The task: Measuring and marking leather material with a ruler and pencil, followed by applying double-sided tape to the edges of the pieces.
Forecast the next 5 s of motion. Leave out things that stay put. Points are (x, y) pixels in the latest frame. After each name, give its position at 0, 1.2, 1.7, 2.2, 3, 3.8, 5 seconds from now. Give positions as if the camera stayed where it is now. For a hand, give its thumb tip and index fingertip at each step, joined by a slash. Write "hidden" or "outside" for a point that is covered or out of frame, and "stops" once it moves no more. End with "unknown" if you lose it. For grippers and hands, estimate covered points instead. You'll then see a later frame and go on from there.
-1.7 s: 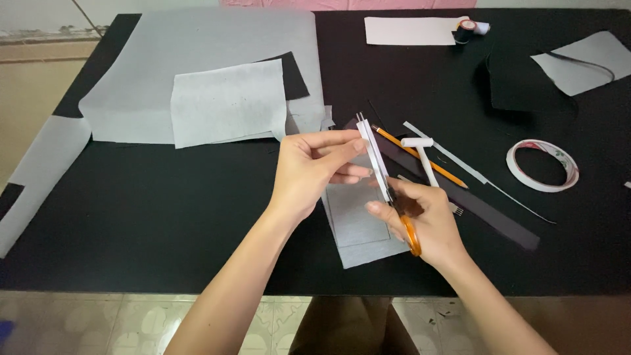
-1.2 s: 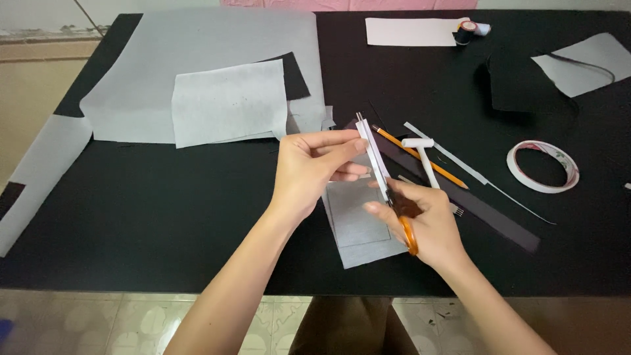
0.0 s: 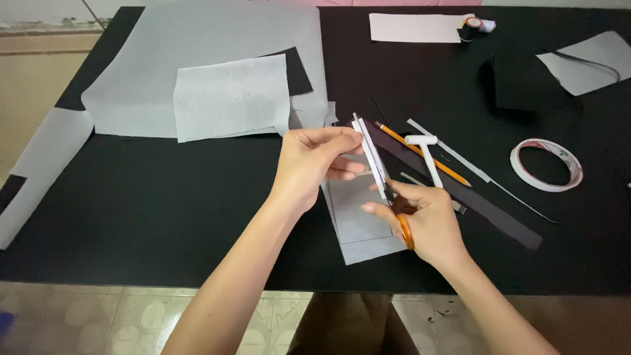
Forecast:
orange-handled scissors: (388, 194) (385, 183) (384, 189) (453, 174) (598, 203) (606, 206) (606, 206)
narrow white tape strip: (368, 158) (313, 51) (351, 100) (311, 90) (347, 76) (378, 89) (342, 72)
narrow white tape strip: (375, 156) (372, 155) (371, 163) (376, 150) (391, 197) (380, 198) (402, 202)
left hand: (360, 136)/(361, 130) (342, 129)/(302, 61) (340, 143)/(349, 115) (329, 128)/(310, 93) (355, 166)/(342, 87) (366, 191)/(376, 100) (369, 174)/(355, 75)
right hand: (368, 209)/(370, 188) (375, 199)/(391, 182) (386, 204)/(394, 184) (434, 199)/(469, 162) (578, 209)/(601, 227) (400, 217)/(398, 200) (401, 195)/(397, 196)

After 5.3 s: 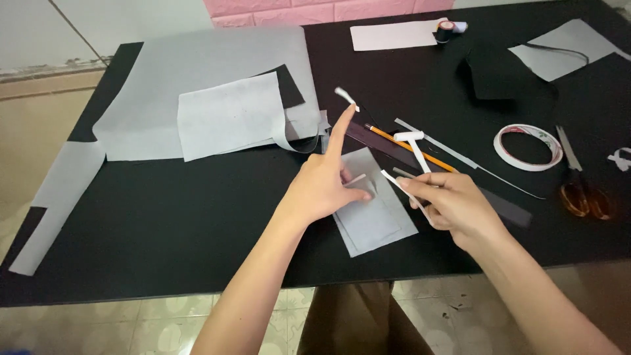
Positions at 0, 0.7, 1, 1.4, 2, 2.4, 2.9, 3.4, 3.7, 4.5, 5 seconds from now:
narrow white tape strip: (346, 96) (365, 109) (363, 96) (333, 78) (393, 127) (409, 140) (390, 117) (390, 124) (392, 123) (378, 122) (397, 135)
narrow white tape strip: (405, 192) (427, 127) (437, 116) (411, 138) (424, 134) (432, 140) (434, 138) (427, 137) (423, 135) (435, 132) (438, 131)
small gray leather rectangle: (367, 211) (372, 226) (371, 224) (387, 204) (393, 212) (396, 214) (391, 213) stops
short white tape backing strip: (354, 180) (352, 193) (356, 188) (383, 170) (401, 173) (400, 175) (400, 176) (397, 174) stops
left hand: (367, 204)/(354, 109) (361, 228)/(370, 126) (353, 199)/(361, 110) (371, 176)/(329, 99) (392, 175)/(400, 171) (397, 182)/(409, 180) (396, 180)/(384, 149) (393, 177)/(389, 157) (393, 177)/(387, 154) (390, 175)/(382, 150) (390, 178)/(398, 152)
right hand: (405, 184)/(401, 193) (407, 177)/(425, 135) (389, 189)/(395, 152) (394, 192)/(390, 179) (405, 184)/(397, 176) (410, 184)/(401, 178) (407, 185)/(400, 179) (401, 183)/(396, 177) (403, 182)/(394, 175) stops

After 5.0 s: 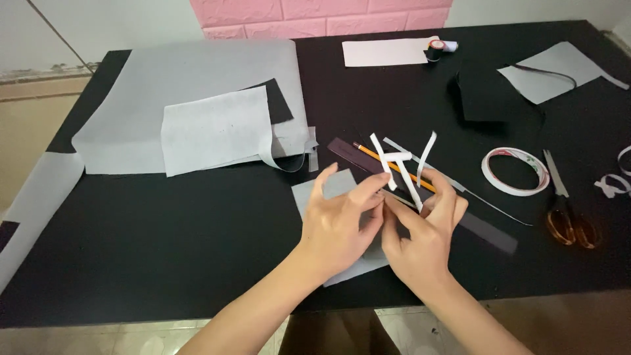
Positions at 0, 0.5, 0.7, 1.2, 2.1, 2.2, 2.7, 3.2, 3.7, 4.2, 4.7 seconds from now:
narrow white tape strip: (383, 160) (360, 182) (345, 169) (283, 148) (301, 107) (301, 110) (338, 147) (326, 165) (323, 167) (335, 144) (335, 165)
narrow white tape strip: (425, 156) (429, 154) (425, 152) (423, 156) (422, 157) (424, 155) (421, 156) (400, 159) (407, 158) (407, 159) (363, 194)
small gray leather rectangle: (377, 239) (378, 235) (376, 236) (367, 216) (370, 213) (371, 211) (368, 215) (362, 225) (360, 225) (339, 229) (330, 233)
short white tape backing strip: (382, 194) (382, 192) (382, 192) (339, 174) (339, 176) (351, 172) (371, 187) (379, 194) (375, 194) (360, 199) (346, 221)
left hand: (375, 202)/(383, 179) (380, 199)/(372, 192) (372, 199)/(345, 172) (323, 174)/(284, 151) (316, 170)/(284, 113) (310, 156)/(284, 114) (356, 188)/(333, 143) (362, 191)/(327, 164) (359, 191)/(324, 166) (354, 196)/(331, 136) (338, 225)/(344, 170)
right hand: (389, 203)/(383, 200) (391, 202)/(383, 196) (391, 203)/(384, 196) (394, 198)/(389, 199) (401, 196)/(395, 199) (403, 195)/(397, 197) (400, 199)/(394, 204) (378, 209)/(381, 199) (377, 212)/(384, 195) (370, 221)/(382, 194) (363, 239)/(355, 236)

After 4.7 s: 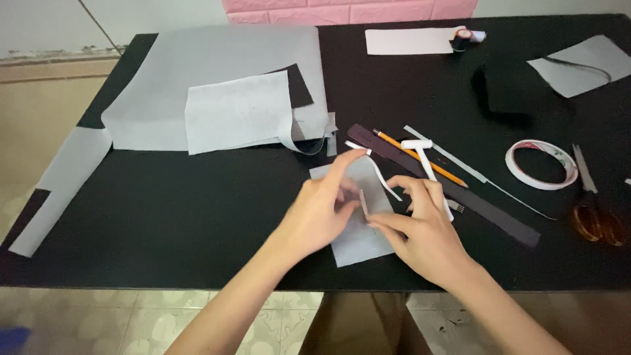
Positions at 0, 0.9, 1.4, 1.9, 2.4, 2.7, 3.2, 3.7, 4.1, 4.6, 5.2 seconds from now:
narrow white tape strip: (355, 147) (338, 139) (336, 138) (336, 136) (337, 136) (338, 137) (337, 136) (338, 136) (335, 136) (324, 109) (302, 97)
narrow white tape strip: (382, 178) (378, 183) (376, 164) (377, 176) (378, 176) (377, 176) (377, 179) (378, 188) (404, 187) (388, 191) (411, 144)
small gray leather rectangle: (347, 215) (342, 221) (347, 220) (346, 220) (348, 220) (347, 220) (347, 220) (349, 220) (350, 219) (347, 217) (352, 202)
short white tape backing strip: (364, 204) (363, 201) (362, 201) (365, 205) (365, 208) (365, 207) (364, 207) (367, 211) (368, 216) (367, 209) (368, 178)
left hand: (355, 208)/(364, 153) (353, 203)/(331, 135) (353, 203)/(330, 135) (367, 196)/(326, 130) (365, 198)/(327, 132) (367, 197)/(328, 132) (365, 197)/(327, 131) (364, 196)/(329, 132) (363, 197)/(329, 133) (360, 200)/(321, 124) (347, 173)/(284, 110)
right hand: (380, 224)/(371, 220) (380, 218)/(371, 219) (380, 206)/(372, 207) (376, 227)/(370, 225) (376, 228)/(367, 222) (376, 229)/(367, 223) (382, 228)/(369, 225) (389, 239)/(367, 228) (385, 256)/(381, 238) (378, 255)/(368, 237) (374, 207)/(378, 190)

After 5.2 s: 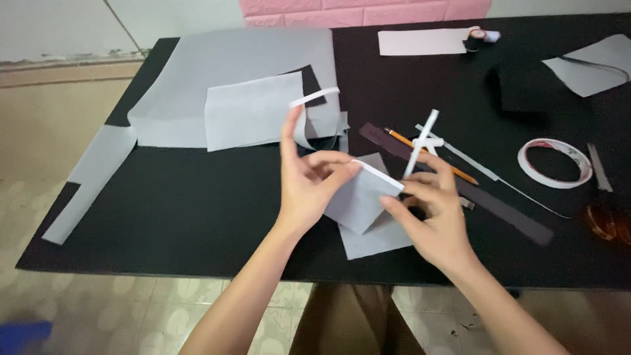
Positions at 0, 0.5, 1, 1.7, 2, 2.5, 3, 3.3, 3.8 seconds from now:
narrow white tape strip: (315, 96) (328, 128) (359, 146) (341, 152) (341, 150) (347, 144) (339, 151) (340, 156) (336, 155)
narrow white tape strip: (421, 142) (434, 118) (435, 120) (426, 130) (426, 131) (417, 124) (414, 125) (412, 128) (407, 131)
small gray leather rectangle: (363, 197) (393, 189) (389, 194) (379, 199) (384, 199) (387, 203) (387, 202) (384, 201) (382, 201)
short white tape backing strip: (379, 175) (385, 163) (376, 164) (377, 169) (378, 172) stops
left hand: (358, 169)/(298, 108) (355, 171)/(318, 130) (386, 177)/(385, 166) (373, 171)/(336, 149) (371, 172)/(336, 148) (373, 174)/(342, 142) (375, 178)/(339, 149) (373, 177)/(340, 156) (372, 176)/(339, 154)
right hand: (384, 203)/(388, 187) (400, 168)/(398, 169) (390, 175)/(389, 164) (386, 172)/(381, 171) (387, 173)/(384, 173) (387, 179)/(383, 178) stops

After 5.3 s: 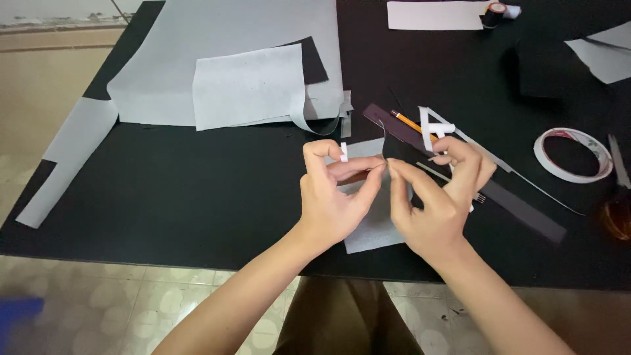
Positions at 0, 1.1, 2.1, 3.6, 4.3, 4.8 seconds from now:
narrow white tape strip: (344, 152) (302, 137) (238, 131) (334, 77) (366, 67) (360, 64)
narrow white tape strip: (425, 128) (496, 102) (417, 124) (438, 105) outside outside
small gray leather rectangle: (385, 173) (410, 162) (380, 201) (385, 207) stops
short white tape backing strip: (384, 148) (374, 138) (265, 173) (382, 141) hidden hidden
left hand: (381, 167)/(346, 161) (349, 150)/(306, 137) (247, 176)/(237, 133) (382, 144)/(328, 82) (405, 170)/(367, 90) (387, 145)/(358, 86)
right hand: (398, 159)/(390, 163) (448, 146)/(446, 134) (397, 163)/(396, 158) (394, 181)/(395, 151) outside outside

